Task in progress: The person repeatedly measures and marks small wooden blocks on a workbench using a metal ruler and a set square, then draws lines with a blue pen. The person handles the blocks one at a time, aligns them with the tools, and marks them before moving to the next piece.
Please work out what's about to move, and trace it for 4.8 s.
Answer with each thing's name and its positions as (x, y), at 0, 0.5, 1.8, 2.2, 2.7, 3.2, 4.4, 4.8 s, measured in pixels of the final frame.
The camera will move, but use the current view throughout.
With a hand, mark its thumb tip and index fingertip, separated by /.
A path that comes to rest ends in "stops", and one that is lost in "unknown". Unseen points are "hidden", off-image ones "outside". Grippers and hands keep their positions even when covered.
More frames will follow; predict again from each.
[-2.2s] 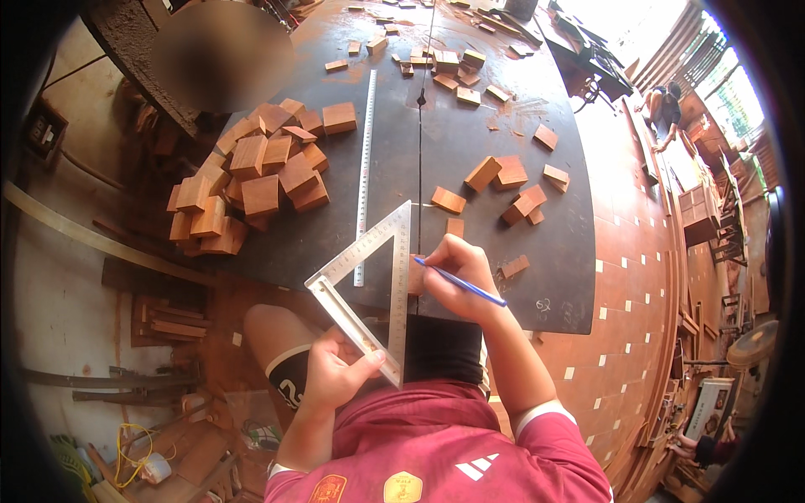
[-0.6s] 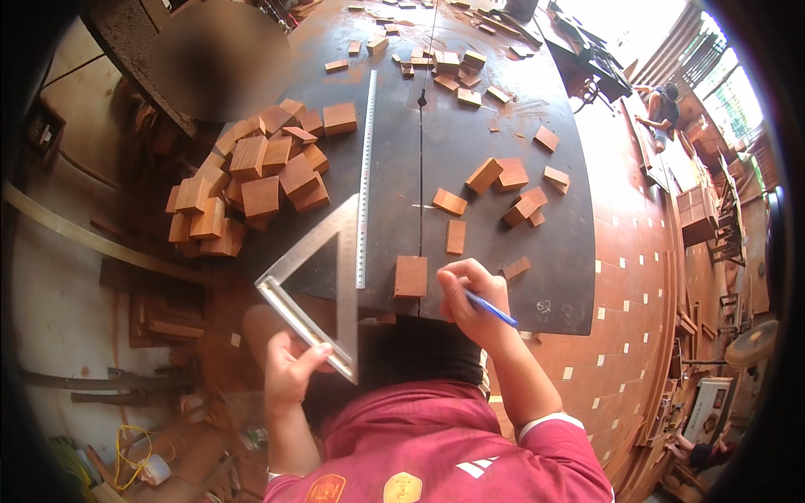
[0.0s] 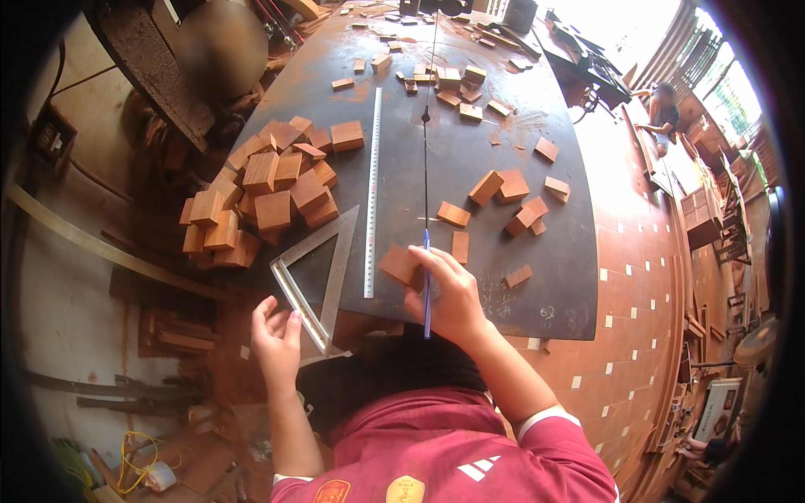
blue pen: (426, 284) (452, 293) (468, 280) (497, 364) hidden hidden (475, 288) (470, 264)
small wooden block: (401, 265) (417, 277) (435, 267) (431, 266) stops
left hand: (295, 312)/(277, 298) (338, 307)/(321, 285) (288, 356)/(268, 353) (276, 357)/(275, 361) (285, 327)/(283, 339) (296, 322)/(284, 328) (274, 337)/(270, 336) (288, 322)/(312, 319)
right hand: (410, 291)/(415, 249) (437, 300)/(438, 261) (451, 269)/(462, 247) (476, 349)/(471, 334) (388, 318)/(388, 318) (431, 297)/(430, 294) (439, 301)/(452, 268) (439, 261)/(452, 241)

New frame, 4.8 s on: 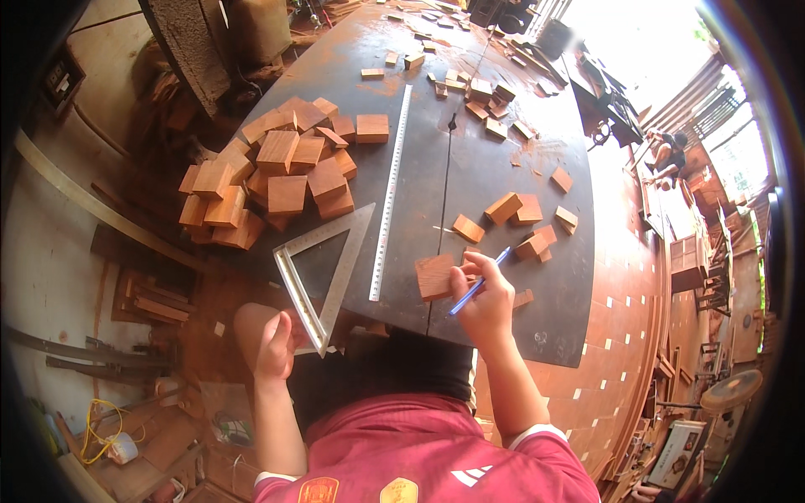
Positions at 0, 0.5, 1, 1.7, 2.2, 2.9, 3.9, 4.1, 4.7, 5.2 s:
long metal ruler: (391, 190) (391, 190) (393, 188) (397, 188) (403, 189) (415, 193) (415, 192) (414, 192) (408, 197) (408, 197)
blue pen: (479, 282) (470, 295) (463, 299) (481, 318) (451, 297) (451, 300) (448, 303) (448, 305) (460, 307) (444, 308)
small wooden block: (435, 277) (443, 277) (428, 285) (410, 295) stops
left hand: (282, 312)/(306, 312) (329, 309)/(314, 292) (376, 289)/(365, 276) (383, 296)/(382, 289) (387, 296)/(385, 290) (390, 296)/(390, 290) (391, 296)/(390, 289) (391, 297)/(390, 290) (344, 288)/(333, 273) (306, 303)/(309, 302)
right hand: (450, 274)/(465, 256) (434, 298)/(461, 268) (435, 309)/(449, 271) (454, 303)/(441, 283) (414, 300)/(423, 297) (409, 300)/(426, 298) (410, 302)/(426, 301) (411, 303)/(426, 301) (422, 297)/(433, 297) (419, 322)/(426, 274)

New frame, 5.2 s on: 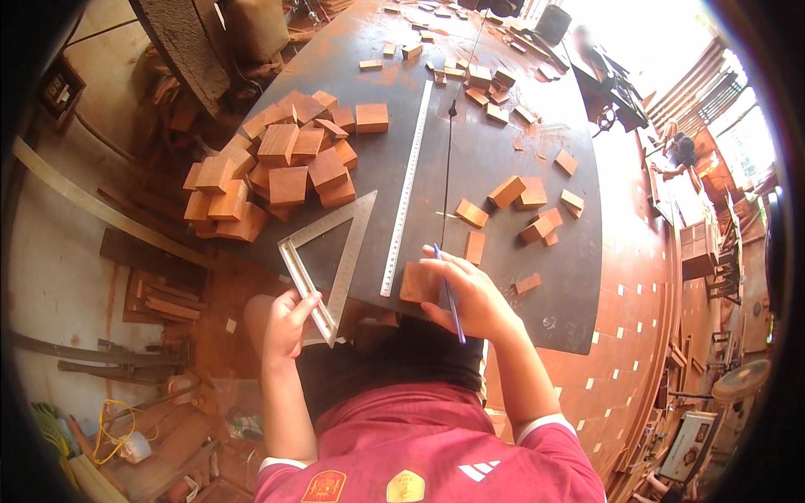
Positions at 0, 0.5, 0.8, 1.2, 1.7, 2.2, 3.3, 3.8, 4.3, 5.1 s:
metal triangular set square: (346, 267) (374, 287) (401, 297) (405, 298) (407, 298) (407, 298) (398, 293) (390, 299) (409, 299) (408, 297)
blue pen: (449, 294) (456, 298) (478, 298) (466, 295) (462, 294) (463, 293) (439, 289) (423, 280) (454, 287) (462, 290)
left hand: (312, 294)/(315, 293) (341, 337)/(344, 329) (374, 344)/(375, 341) (379, 347)/(378, 342) (382, 347)/(382, 345) (382, 346)/(381, 343) (363, 337)/(362, 331) (355, 326)/(353, 325) (375, 342)/(373, 342) (382, 342)/(378, 343)
right hand: (424, 309)/(429, 260) (423, 298)/(440, 260) (454, 274)/(447, 259) (440, 278)/(439, 271) (434, 281)/(442, 283) (433, 280)/(440, 284) (418, 275)/(427, 278) (413, 276)/(420, 276) (424, 277)/(436, 283) (430, 279)/(441, 285)

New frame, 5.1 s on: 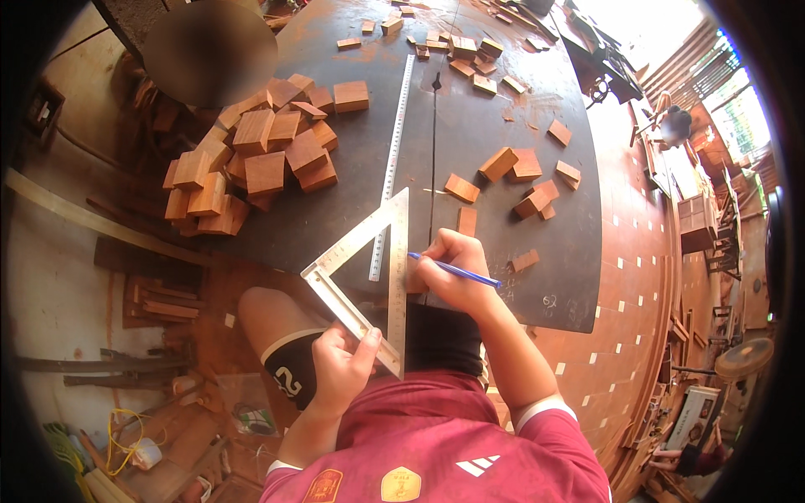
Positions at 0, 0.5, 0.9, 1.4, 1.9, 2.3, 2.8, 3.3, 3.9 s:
metal triangular set square: (398, 282) (397, 281) (324, 261) (344, 251) (348, 228) stops
blue pen: (455, 270) (458, 326) (493, 302) (428, 281) (452, 281) (447, 281) (459, 278) (438, 281) (445, 287)
small wooden block: (414, 275) (414, 275) (414, 275) (407, 273) (424, 261) (426, 255) (427, 261) (411, 266) (402, 274)
left hand: (374, 331)/(370, 331) (373, 332)/(372, 330) (300, 312)/(303, 311) (307, 285)/(292, 278) (288, 319)/(273, 305) (302, 316)/(286, 303) (373, 260)/(361, 249) (359, 273)/(357, 270) (374, 265)/(373, 262)
right hand: (421, 260)/(433, 266) (425, 318)/(438, 318) (459, 275)/(466, 281) (389, 295)/(426, 249) (416, 291)/(441, 245) (414, 283)/(438, 250) (418, 291)/(450, 242) (421, 290)/(420, 246) (417, 293)/(423, 252)

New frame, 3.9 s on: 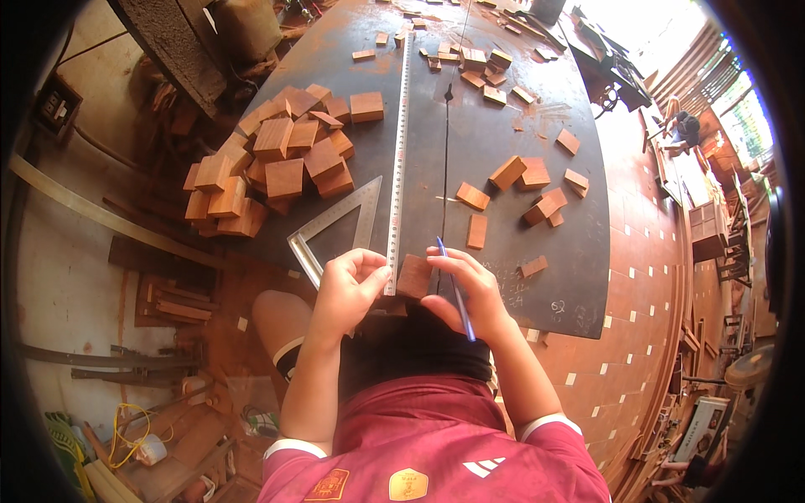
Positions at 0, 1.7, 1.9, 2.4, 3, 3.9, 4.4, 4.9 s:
metal triangular set square: (364, 233) (364, 233) (364, 233) (364, 233) (358, 256) (400, 280) stops
long metal ruler: (399, 163) (421, 176) (422, 174) (412, 175) stops
blue pen: (455, 289) (448, 294) (450, 293) (462, 287) (438, 273) (470, 277) (468, 273) (462, 269)
small wooden block: (414, 277) (410, 276) (410, 276) (410, 276) (420, 263) stops
left hand: (387, 268)/(387, 266) (392, 272)/(391, 268) (392, 270)/(391, 266) (380, 255)/(374, 245) (325, 289)/(335, 292) (374, 323)/(375, 322) stops
right hand: (429, 295)/(435, 255) (414, 289)/(428, 287) (416, 287)/(430, 287) (417, 277)/(430, 277) (410, 284)/(428, 235) (446, 252)/(448, 243) (436, 253)/(444, 256) (432, 249)/(443, 255)

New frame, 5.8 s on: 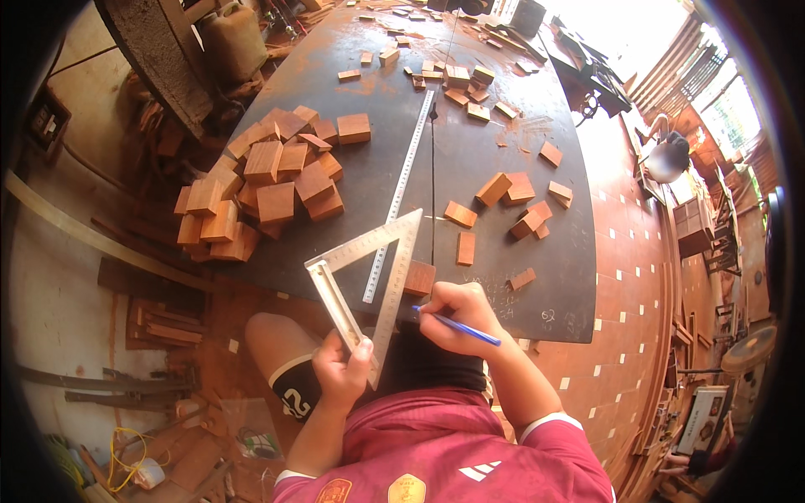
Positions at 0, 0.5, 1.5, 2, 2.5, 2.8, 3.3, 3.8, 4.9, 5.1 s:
metal triangular set square: (392, 297) (347, 291) (348, 268) stops
long metal ruler: (398, 194) (398, 194) (397, 197) (397, 186) (365, 178) (376, 176) (383, 177) (378, 175) (377, 180) (385, 188)
blue pen: (458, 327) (471, 296) (450, 292) (452, 289) (424, 299) (431, 295) (447, 301) (440, 297) (434, 291) (442, 293)
small wooden block: (419, 278) (419, 278) (411, 282) (413, 280) (402, 294) stops
left hand: (363, 341)/(363, 336) (308, 316)/(314, 321) (371, 290)/(360, 286) (359, 296)/(356, 295) (369, 289)/(365, 290) (381, 287)/(378, 288) (380, 284)/(381, 284) (379, 285)/(380, 285) (381, 285)/(380, 283) (368, 287)/(358, 279)
right hand: (423, 316)/(436, 315) (445, 273)/(451, 269) (425, 296)/(425, 262) (425, 295)/(427, 257) (413, 315)/(404, 267) (409, 312)/(408, 264) (416, 292)/(418, 286) (404, 291)/(412, 288) (400, 291)/(412, 291) (403, 287)/(412, 283)

